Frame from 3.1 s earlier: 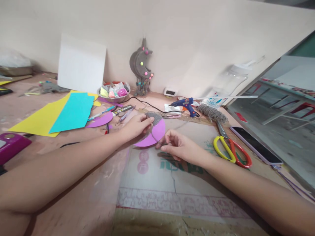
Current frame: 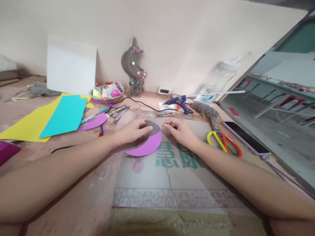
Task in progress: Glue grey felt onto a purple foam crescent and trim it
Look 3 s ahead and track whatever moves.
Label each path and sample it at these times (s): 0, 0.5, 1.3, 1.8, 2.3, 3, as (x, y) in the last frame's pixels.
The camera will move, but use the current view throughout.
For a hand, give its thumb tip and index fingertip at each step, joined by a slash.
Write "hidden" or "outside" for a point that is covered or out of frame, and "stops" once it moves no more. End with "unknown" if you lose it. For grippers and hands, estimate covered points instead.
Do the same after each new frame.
right hand: (164, 125)/(163, 128) (168, 121)/(164, 117) (162, 127)/(162, 128) (163, 127)/(163, 130) unknown

